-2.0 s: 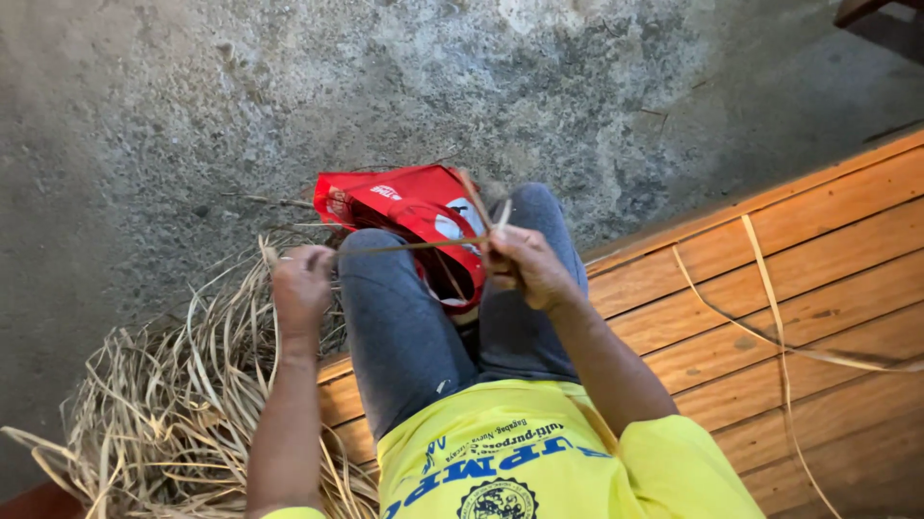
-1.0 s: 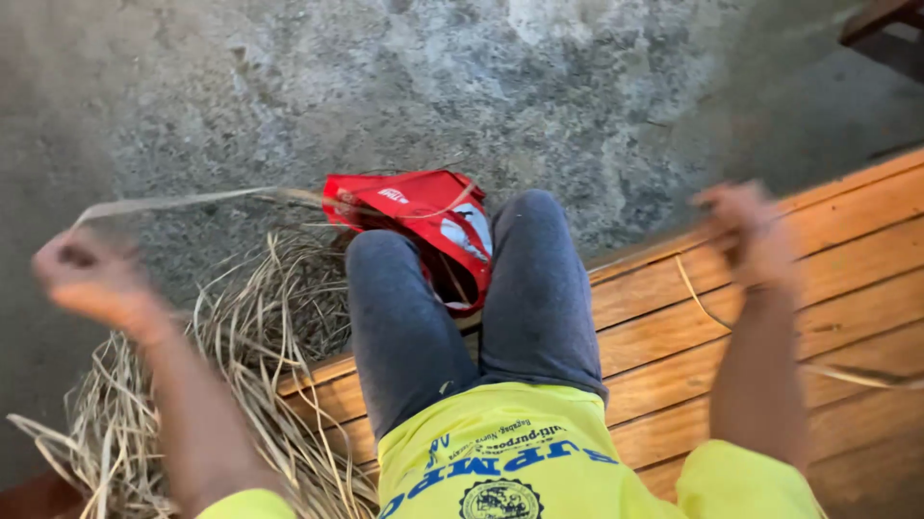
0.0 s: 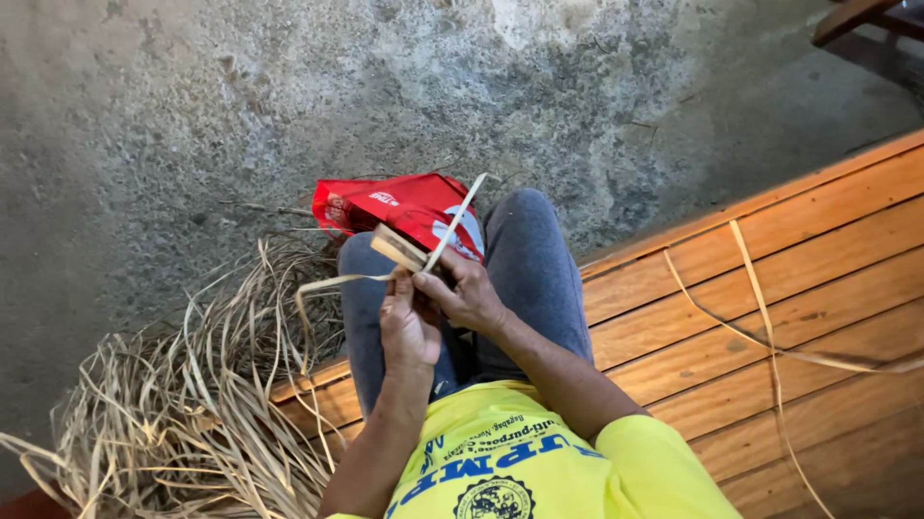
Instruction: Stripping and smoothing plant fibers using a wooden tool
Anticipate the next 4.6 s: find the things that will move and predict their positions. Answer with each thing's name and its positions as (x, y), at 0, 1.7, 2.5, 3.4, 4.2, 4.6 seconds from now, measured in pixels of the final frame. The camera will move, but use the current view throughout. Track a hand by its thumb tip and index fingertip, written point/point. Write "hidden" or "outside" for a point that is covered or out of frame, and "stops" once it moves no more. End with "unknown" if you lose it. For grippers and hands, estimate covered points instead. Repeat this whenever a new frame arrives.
flat wooden scraping stick: (416, 259) (711, 277) (485, 232) (557, 238) (602, 202) (643, 187)
long dried fiber strip: (422, 271) hidden (499, 243) (451, 252) (542, 249) (526, 244)
left hand: (400, 271)/(411, 266) (196, 170)/(228, 167) (487, 260)/(486, 267) (337, 260)/(338, 264) (519, 257)/(526, 252) (468, 268)/(473, 264)
right hand: (413, 279)/(419, 274) (719, 276)/(696, 284) (499, 249)/(494, 259) (562, 237)/(548, 253) (604, 213)/(605, 237) (645, 192)/(635, 208)

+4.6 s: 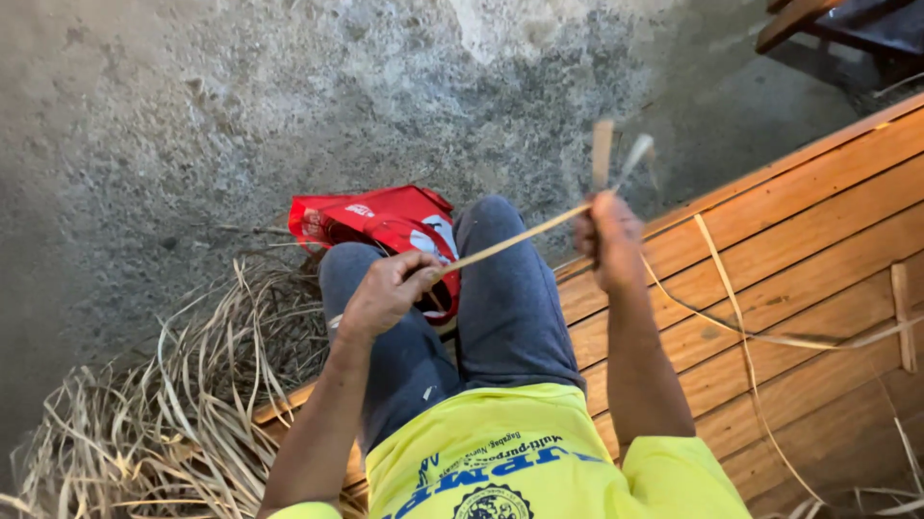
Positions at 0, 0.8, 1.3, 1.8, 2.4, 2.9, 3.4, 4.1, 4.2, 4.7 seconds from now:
flat wooden scraping stick: (599, 190) (474, 272) (507, 271) (595, 231) (412, 259) (510, 245) (498, 224) (449, 263) (448, 264) (478, 276)
long dried fiber strip: (491, 251) (432, 292) (442, 286) (432, 161) (455, 226) (434, 263) (407, 241) (438, 281) (428, 280) (435, 277)
left hand: (435, 277)/(440, 273) (397, 301)/(394, 304) (294, 296)/(293, 298) (249, 249)/(253, 255) (399, 282)/(398, 284) (313, 287)/(320, 289) (215, 274)/(183, 241) (420, 287)/(418, 286) (404, 281)/(405, 283) (383, 263)/(384, 265)
right hand: (601, 195)/(593, 211) (482, 278)/(476, 297) (515, 276)/(506, 294) (633, 211)/(584, 226) (422, 264)/(423, 290) (523, 237)/(506, 265) (500, 245)/(499, 258) (457, 280)/(460, 292) (458, 279)/(461, 295) (483, 289)/(481, 301)

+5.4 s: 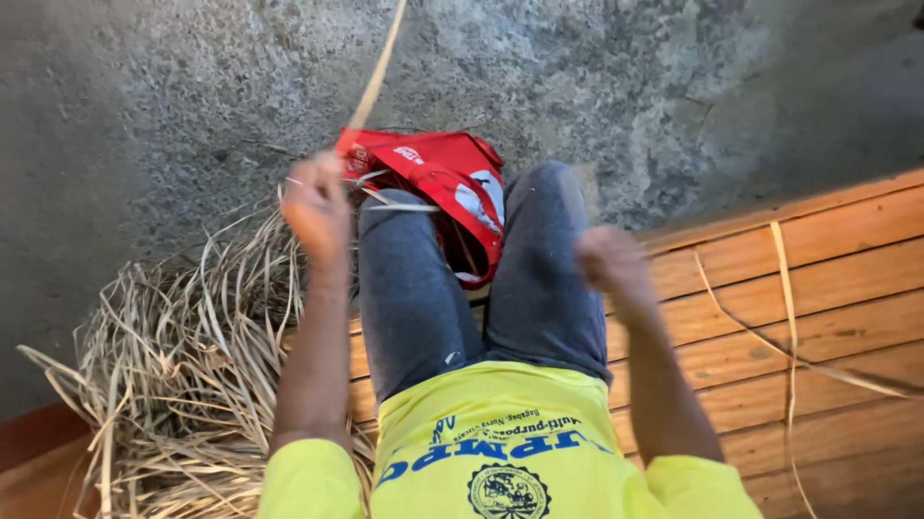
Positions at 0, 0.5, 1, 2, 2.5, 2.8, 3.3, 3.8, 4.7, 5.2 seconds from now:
flat wooden scraping stick: (593, 216) (452, 204) (474, 242) (445, 232) (447, 239) (472, 240) (517, 247) (492, 239) (446, 224) (412, 285)
long dried fiber strip: (354, 127) (466, 212) (493, 248) (454, 191) (456, 248) (458, 260) (463, 266) (253, 174) (468, 237) (433, 280)
left hand: (335, 159)/(337, 169) (449, 232)/(447, 222) (425, 215)/(422, 217) (410, 249)/(413, 252) (442, 267)/(446, 266) (433, 270)/(436, 273) (411, 275)/(414, 278) (235, 200)/(244, 198) (430, 243)/(444, 232) (396, 183)/(406, 187)
right hand: (590, 248)/(589, 245) (455, 222)/(455, 226) (479, 261)/(473, 261) (447, 255)/(448, 257) (453, 253)/(458, 272) (482, 252)/(486, 272) (527, 258)/(526, 276) (773, 278)/(790, 268) (446, 247)/(448, 245) (420, 304)/(429, 291)

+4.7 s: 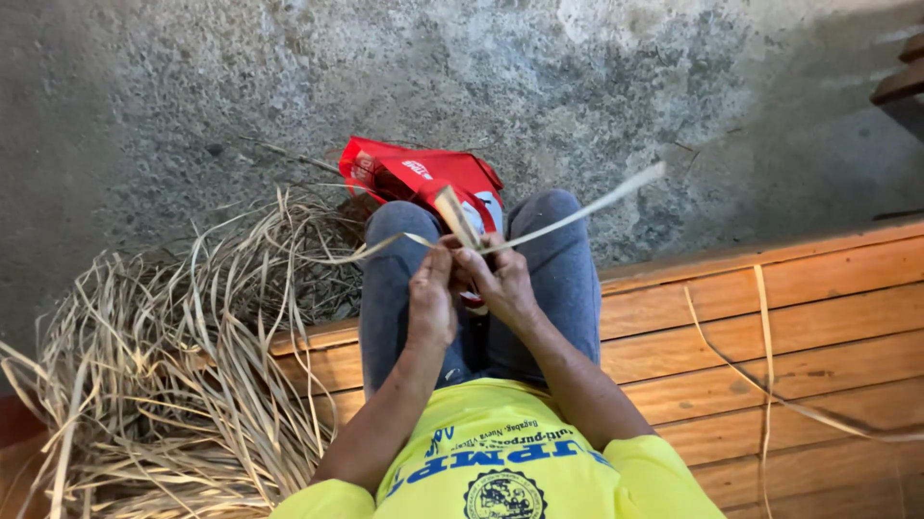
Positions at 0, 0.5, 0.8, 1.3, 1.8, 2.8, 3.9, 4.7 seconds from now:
flat wooden scraping stick: (465, 234) (428, 288) (446, 336) (507, 256) (435, 225) (593, 372) (798, 203) (454, 243)
long dried fiber strip: (484, 249) (442, 287) (404, 260) (390, 245) (425, 251) (335, 266) (521, 224) (465, 256)
left hand: (445, 250)/(459, 241) (414, 188)/(424, 194) (360, 179)/(372, 181) (328, 176)/(329, 179) (422, 212)/(414, 192) (249, 239)/(253, 242) (319, 241)/(321, 231) (451, 270)/(450, 264)
right hand: (462, 255)/(463, 254) (434, 307)/(442, 296) (452, 352)/(459, 344) (507, 269)/(499, 299) (429, 261)/(444, 217) (592, 344)/(580, 378) (784, 214)/(785, 181) (466, 257)/(459, 271)

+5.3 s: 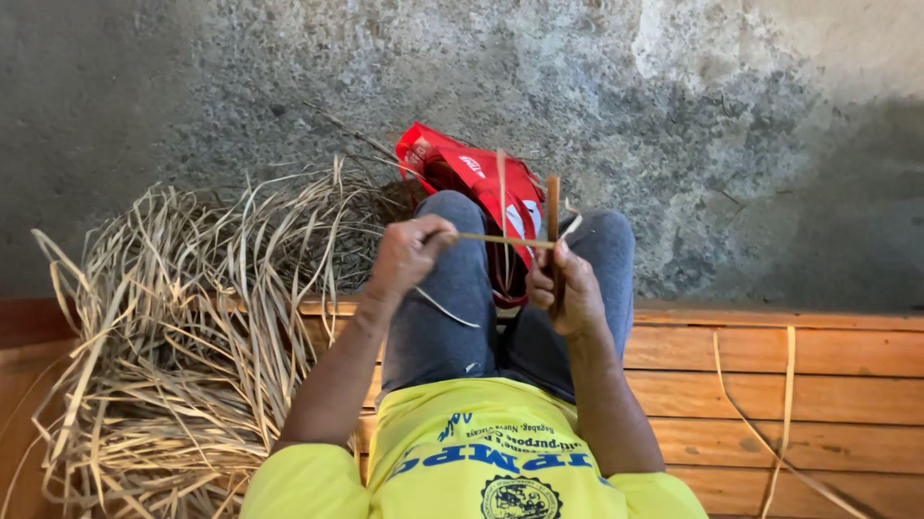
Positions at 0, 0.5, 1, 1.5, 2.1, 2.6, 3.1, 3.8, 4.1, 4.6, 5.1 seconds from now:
flat wooden scraping stick: (553, 245) (620, 240) (698, 244) (526, 257) (719, 228) (513, 278) (608, 322) (709, 369) (650, 294) (497, 277) (396, 305)
long dried fiber strip: (498, 239) (485, 229) (480, 209) (528, 268) (531, 227) (471, 227) (605, 302) (819, 421) stops
long dried fiber strip: hidden hidden hidden hidden hidden hidden hidden hidden hidden (283, 300) (279, 279)
left hand: (455, 238)/(455, 239) (307, 206)/(305, 210) (194, 179)/(162, 165) (518, 280)/(516, 274) (218, 216)/(232, 219) (477, 270)/(477, 267) (433, 250)/(437, 234) (184, 288)/(178, 276) (300, 328)/(290, 319) (282, 314)/(272, 315) (269, 334)/(264, 327)
right hand: (564, 241)/(543, 262) (638, 244)/(607, 260) (700, 250)/(676, 268) (526, 271)/(524, 280) (733, 229)/(692, 241) (500, 298)/(503, 275) (822, 422)/(808, 412) (694, 372)/(700, 398) (633, 306)/(633, 304) (489, 292)/(493, 294) (388, 329)/(384, 326)

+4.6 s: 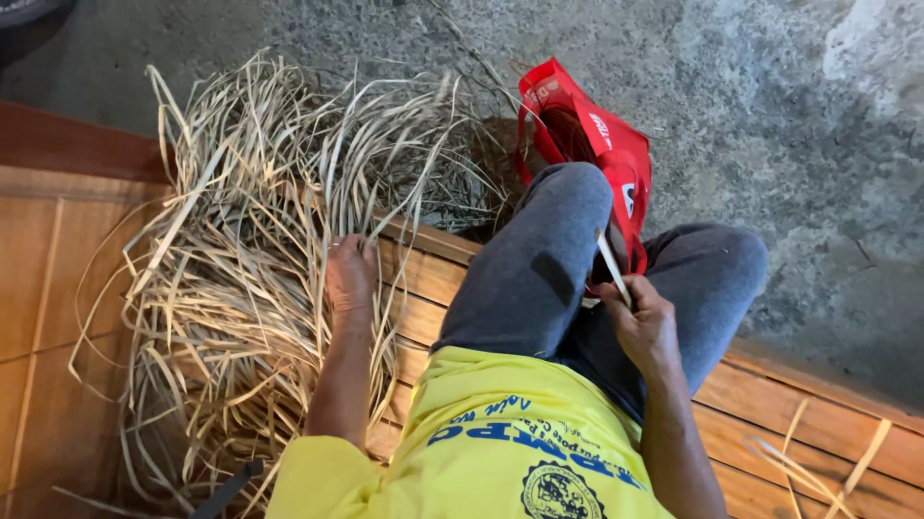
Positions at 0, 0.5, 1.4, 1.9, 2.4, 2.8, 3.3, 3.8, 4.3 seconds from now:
flat wooden scraping stick: (618, 281) (511, 280) outside (745, 283) outside (863, 324) (654, 229) (665, 249) (715, 300)
long dried fiber strip: (378, 231) (400, 216) (704, 243) (666, 287) (802, 286) (675, 157) (670, 247) (641, 256) (595, 236)
left hand: (374, 245)/(365, 243) (376, 268)/(374, 261) (378, 384)/(381, 373) (639, 304)/(651, 280) (381, 100)/(376, 124) (620, 168)/(632, 161) (663, 257)/(668, 239) (622, 239)/(614, 240) (470, 153)/(463, 155)
right hand: (603, 294)/(607, 297) (496, 302)/(492, 297) outside (691, 280)/(686, 272) outside (760, 295)/(736, 297) (652, 243)/(640, 243) (664, 263)/(647, 270) (728, 311)/(699, 309)

